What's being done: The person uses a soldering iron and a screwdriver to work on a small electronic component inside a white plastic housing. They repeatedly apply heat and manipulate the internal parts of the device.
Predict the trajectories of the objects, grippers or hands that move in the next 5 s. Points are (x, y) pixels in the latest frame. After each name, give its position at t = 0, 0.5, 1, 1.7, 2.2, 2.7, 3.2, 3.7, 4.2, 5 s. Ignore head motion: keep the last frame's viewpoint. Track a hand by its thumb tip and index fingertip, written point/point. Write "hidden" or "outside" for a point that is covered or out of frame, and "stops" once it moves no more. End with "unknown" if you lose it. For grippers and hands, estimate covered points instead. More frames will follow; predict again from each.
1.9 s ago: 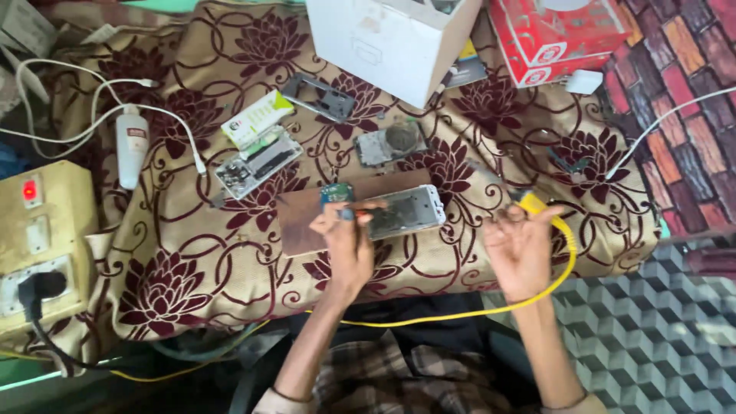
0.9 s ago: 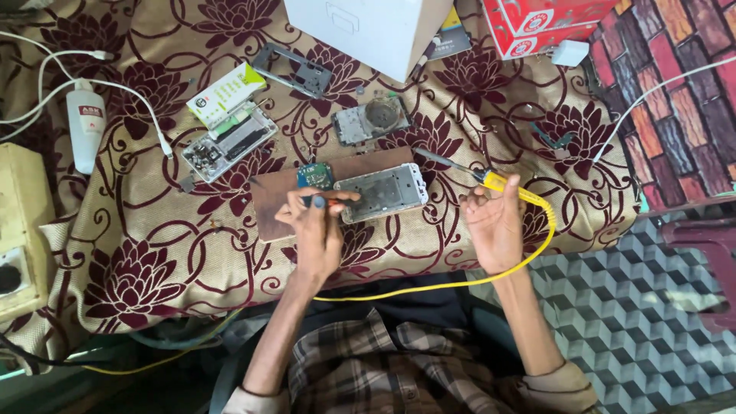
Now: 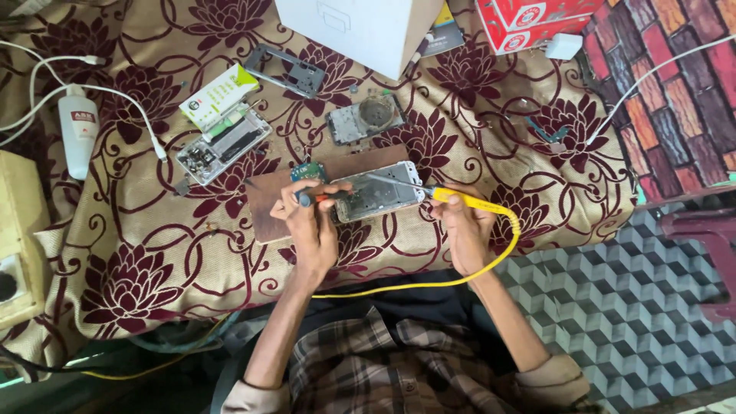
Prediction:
yellow soldering iron: (446, 195) (447, 192) (443, 197) (434, 205) (436, 211) (441, 206) (437, 207) (435, 206) (440, 204) (441, 202)
left hand: (327, 194)/(336, 187) (314, 206)/(321, 195) (319, 202)/(321, 185) (327, 202)/(337, 193) (332, 202)/(346, 203) stops
right hand: (454, 197)/(446, 187) (461, 186)/(443, 181) (457, 190)/(442, 188) (446, 197)/(436, 199) (444, 201)/(440, 198) (452, 198)/(445, 200) (450, 201)/(440, 202) (446, 200)/(437, 197) (451, 197)/(440, 198) (453, 197)/(444, 196)

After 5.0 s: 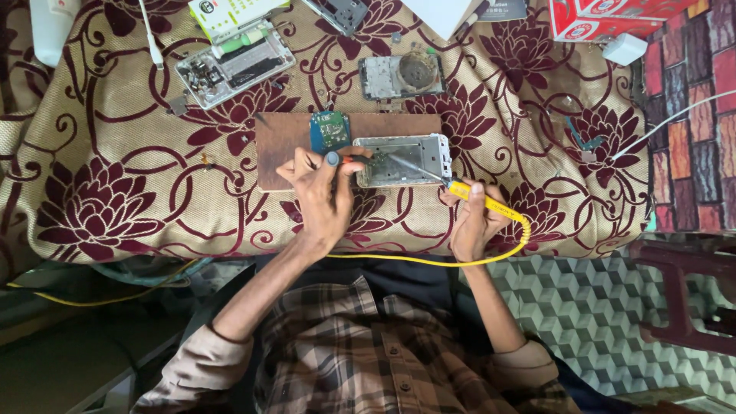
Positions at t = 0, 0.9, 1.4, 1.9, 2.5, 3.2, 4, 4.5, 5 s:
yellow soldering iron: (461, 190) (462, 196) (479, 185) (473, 188) (471, 194) (408, 189) (388, 152) (378, 150) (373, 119)
orange screwdriver with gray cap: (344, 160) (347, 157) (345, 157) (344, 157) (277, 174) (263, 203) (261, 201) (259, 196) (253, 194)
blue circuit board: (331, 136) (331, 136) (331, 136) (331, 136) (331, 136) (331, 136) (331, 136) (309, 150) (308, 141)
left hand: (348, 165)/(358, 165) (351, 161)/(365, 160) (351, 160)/(363, 161) (347, 164)/(360, 163) (289, 175)/(298, 169) (268, 201)/(276, 195) (266, 202)/(276, 200) (266, 198)/(271, 200) (263, 195)/(273, 199)
right hand: (476, 187)/(465, 184) (479, 190)/(471, 190) (503, 176)/(492, 190) (499, 180)/(487, 188) (493, 192)/(476, 185) (425, 179)/(417, 185) (389, 134)/(389, 156) (379, 135)/(378, 149) (371, 106)/(373, 119)

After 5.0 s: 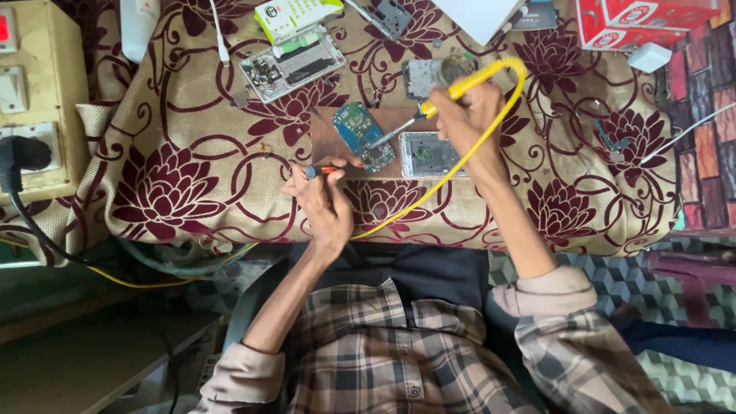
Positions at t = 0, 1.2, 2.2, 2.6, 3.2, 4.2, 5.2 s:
yellow soldering iron: (435, 105) (508, 153) (539, 169) (521, 172) (506, 175) (505, 176) (513, 179)
orange screwdriver with gray cap: (324, 170) (325, 167) (402, 145) stops
left hand: (333, 172)/(341, 176) (333, 167)/(339, 165) (401, 155)/(416, 143) (398, 157)/(418, 144) (395, 154)/(413, 139) stops
right hand: (434, 92)/(435, 105) (523, 134)/(511, 154) (561, 168)/(540, 157) (532, 169)/(525, 160) (520, 176)/(513, 167) (512, 179)/(508, 170) (523, 175)/(516, 170)

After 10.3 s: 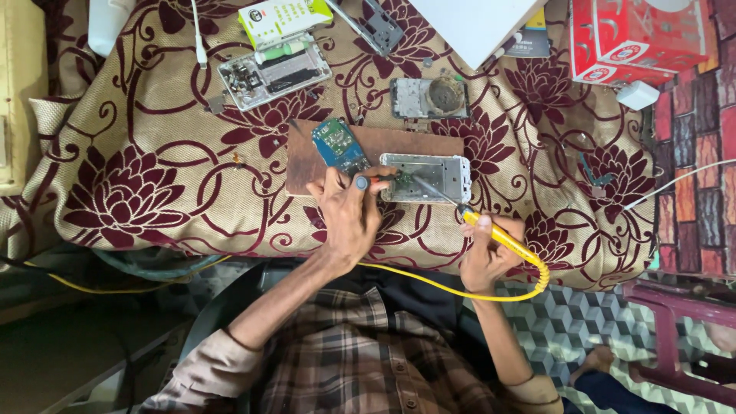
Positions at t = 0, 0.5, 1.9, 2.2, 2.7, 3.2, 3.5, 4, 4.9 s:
yellow soldering iron: (474, 219) (498, 208) (444, 189) (431, 199) (440, 203) (439, 196) (436, 191) (438, 185) (429, 189)
orange screwdriver with gray cap: (371, 181) (370, 185) (295, 141) (294, 141) (306, 145) (304, 142) (304, 142) (303, 142) (309, 144)
blue circuit board: (340, 148) (340, 148) (353, 151) stops
left hand: (372, 189)/(387, 178) (372, 183)/(388, 174) (303, 152)/(310, 139) (302, 145)/(308, 138) (318, 147)/(323, 147) (318, 146)/(322, 140) (318, 147)/(323, 143) (315, 148)/(319, 140) (317, 152)/(328, 149)
right hand: (487, 220)/(488, 221) (517, 207)/(499, 210) (462, 184)/(446, 185) (449, 193)/(435, 196) (459, 198)/(444, 198) (459, 186)/(445, 192) (456, 181)/(441, 187) (455, 174)/(443, 184) (443, 176)/(439, 202)

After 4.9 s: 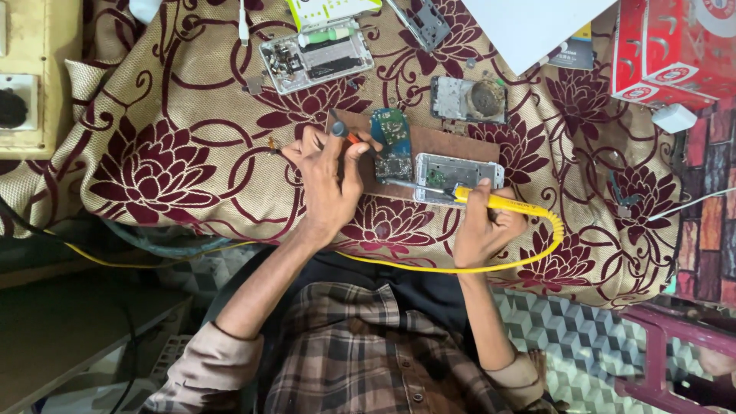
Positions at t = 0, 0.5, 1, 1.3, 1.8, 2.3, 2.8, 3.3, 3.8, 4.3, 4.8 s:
yellow soldering iron: (467, 195) (465, 171) (453, 137) (447, 139) (444, 137) (471, 161) (531, 213) (532, 228) (536, 229) (517, 233) (520, 234)
orange screwdriver with gray cap: (351, 137) (346, 133) (346, 135) (344, 137) (345, 138) (341, 136) (338, 146) (408, 170) (407, 168) (427, 176) (414, 178)
left hand: (359, 147)/(369, 144) (358, 139)/(362, 137) (360, 143)/(362, 140) (354, 149)/(359, 144) (352, 152)/(356, 139) (350, 147)/(353, 137) (353, 149)/(358, 149) (413, 169)/(422, 162) (417, 169)/(425, 167) (423, 173)/(439, 155) (410, 183)/(427, 177)
right hand: (483, 184)/(475, 210) (478, 157)/(471, 178) (462, 118)/(465, 141) (455, 115)/(463, 140) (454, 113)/(459, 136) (487, 145)/(486, 166) (544, 204)/(529, 220) (561, 232)/(532, 225) (562, 235)/(536, 225) (539, 236)/(522, 229) (543, 239)/(525, 230)

